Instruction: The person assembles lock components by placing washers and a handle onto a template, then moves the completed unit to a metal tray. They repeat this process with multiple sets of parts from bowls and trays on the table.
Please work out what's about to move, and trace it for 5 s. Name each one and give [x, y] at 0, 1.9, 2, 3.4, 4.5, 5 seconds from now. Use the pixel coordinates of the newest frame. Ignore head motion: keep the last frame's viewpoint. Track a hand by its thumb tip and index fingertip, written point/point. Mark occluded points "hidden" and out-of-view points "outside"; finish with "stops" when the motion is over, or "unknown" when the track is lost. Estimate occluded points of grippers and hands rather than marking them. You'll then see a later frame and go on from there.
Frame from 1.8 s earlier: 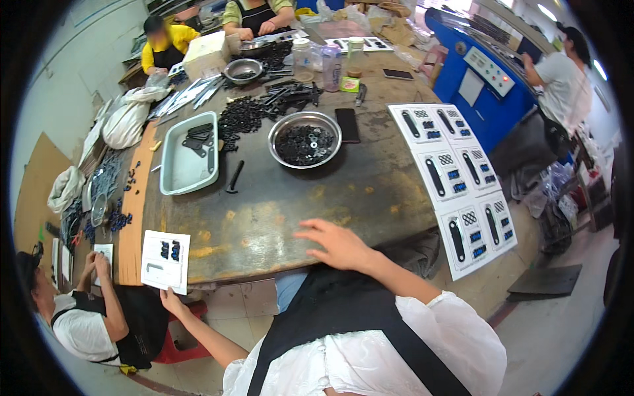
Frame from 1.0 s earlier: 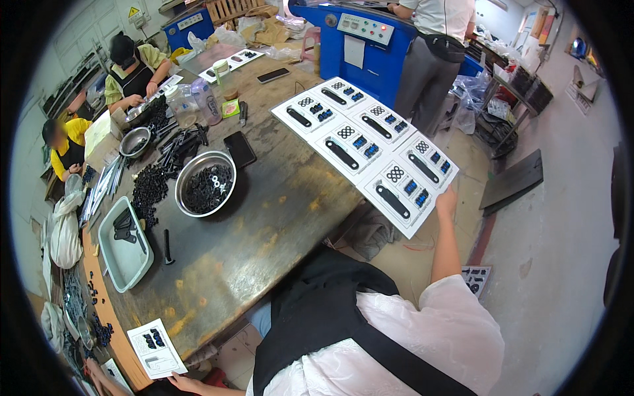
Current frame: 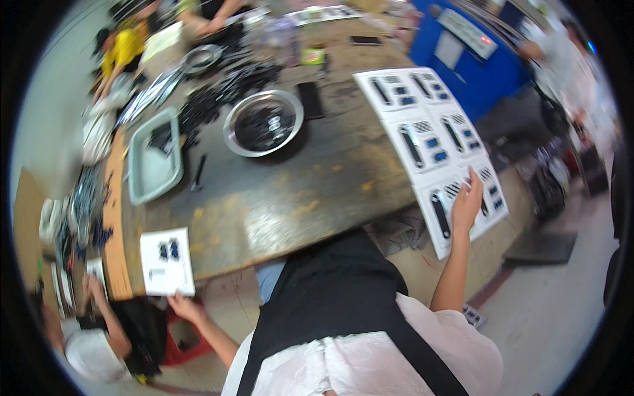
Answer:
white parts template card: [166, 262] [296, 217] stops
bunch of black washers: hidden hidden hidden [263, 133] [265, 209] [268, 211]
left hand: [176, 289]/[170, 284] [269, 258]/[271, 249] [259, 248]/[259, 237] [231, 235]/[232, 230] [260, 231]/[265, 223] [271, 235]/[275, 222]
right hand: [462, 191]/[468, 174] [282, 151]/[275, 146] [271, 141]/[262, 136] [266, 134]/[265, 128] [285, 218]/[278, 217] [295, 220]/[285, 219]

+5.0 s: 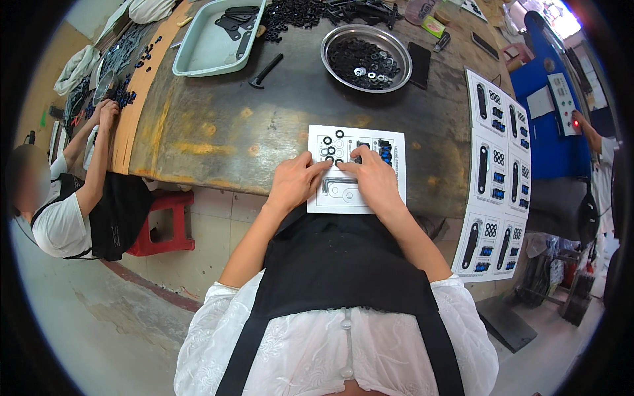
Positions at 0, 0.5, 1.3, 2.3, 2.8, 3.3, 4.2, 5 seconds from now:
large perforated metal tray: hidden hidden hidden [581, 103] [581, 103] [525, 174] [528, 119] [533, 149]
left hand: [317, 173]/[330, 163] [309, 164]/[322, 154] [316, 153]/[326, 144] [307, 157]/[320, 150] [306, 155]/[319, 148] [296, 152]/[307, 143] [253, 21]/[249, 13] [236, 34]/[236, 29]
right hand: [353, 172]/[343, 166] [347, 160]/[336, 154] [348, 143]/[341, 139] [420, 91]/[428, 65] [538, 284]/[536, 274] [544, 289]/[538, 283] [544, 306]/[547, 307] [533, 308]/[537, 310]

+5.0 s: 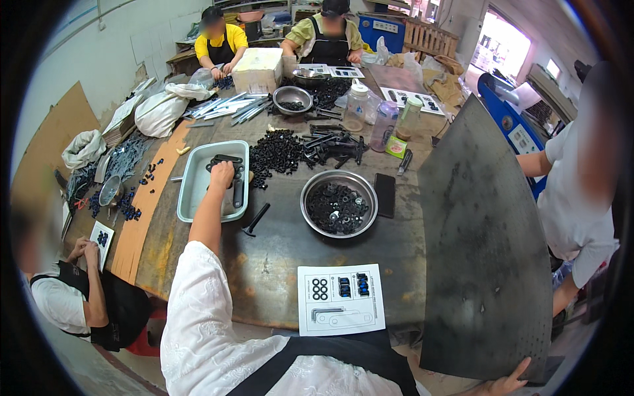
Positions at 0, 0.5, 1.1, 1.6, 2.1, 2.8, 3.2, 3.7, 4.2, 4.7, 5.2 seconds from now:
large perforated metal tray: [483, 247] [492, 259] [503, 282] [477, 275] [445, 265] [464, 273] stops
flat black handle: [227, 159] [226, 164] [276, 236] [271, 259] [270, 262] [367, 302] [348, 320] [361, 320] [348, 319] [344, 315] [342, 315]
small black plate: hidden hidden [278, 217] [282, 232] [277, 229] hidden hidden hidden hidden hidden [289, 309]
left hand: [228, 172]/[228, 167] [224, 167]/[221, 167] [271, 225]/[270, 219] [268, 248]/[265, 236] [268, 250]/[266, 240] [365, 294]/[362, 284] [324, 316]/[324, 311] [336, 326]/[337, 322] [326, 325]/[323, 322] [322, 322]/[320, 320] [286, 309]/[286, 304]
right hand: [525, 357]/[533, 355] [517, 360]/[523, 352] [518, 353]/[525, 349] [517, 331]/[515, 328] [494, 333]/[493, 335] [373, 307]/[375, 292] [362, 323]/[350, 309] [376, 323]/[367, 305] [358, 324]/[352, 310] [354, 322]/[351, 311] [387, 313]/[391, 296]

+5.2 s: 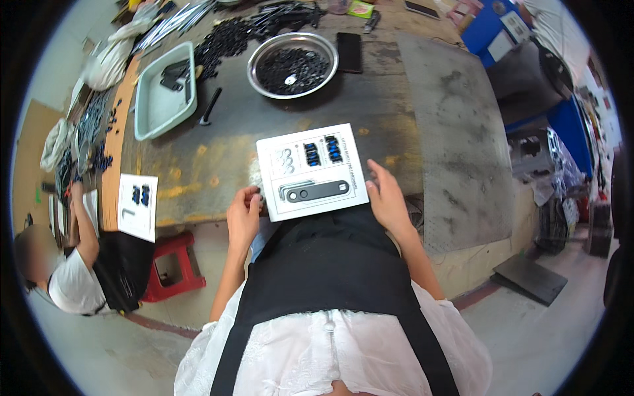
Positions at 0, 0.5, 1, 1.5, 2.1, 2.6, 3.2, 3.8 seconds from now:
white parts template card: [313, 172] [347, 164] [414, 167] [437, 174] [452, 152] [464, 104] [466, 82] [467, 80]
bunch of black washers: [286, 161] [324, 149] [408, 142] [446, 148] [468, 132] [475, 89] [474, 69] [475, 66]
flat black handle: [317, 191] [346, 183] [402, 181] [417, 175] [435, 149] [452, 100] [456, 79] [457, 77]
small black plate: [260, 196] hidden hidden hidden hidden [280, 165] [278, 172] [277, 173]
left hand: [255, 196]/[256, 191] [287, 180]/[287, 172] [362, 147]/[361, 138] [414, 131]/[407, 123] [375, 124]/[378, 112] [282, 171]/[281, 156] [283, 175]/[282, 161] [281, 179]/[279, 164]
right hand: [369, 184]/[371, 163] [399, 181]/[395, 169] [444, 210]/[440, 200] [431, 220]/[447, 207] [437, 192]/[464, 183] [455, 132]/[477, 128] [462, 107]/[480, 103] [463, 105]/[481, 101]

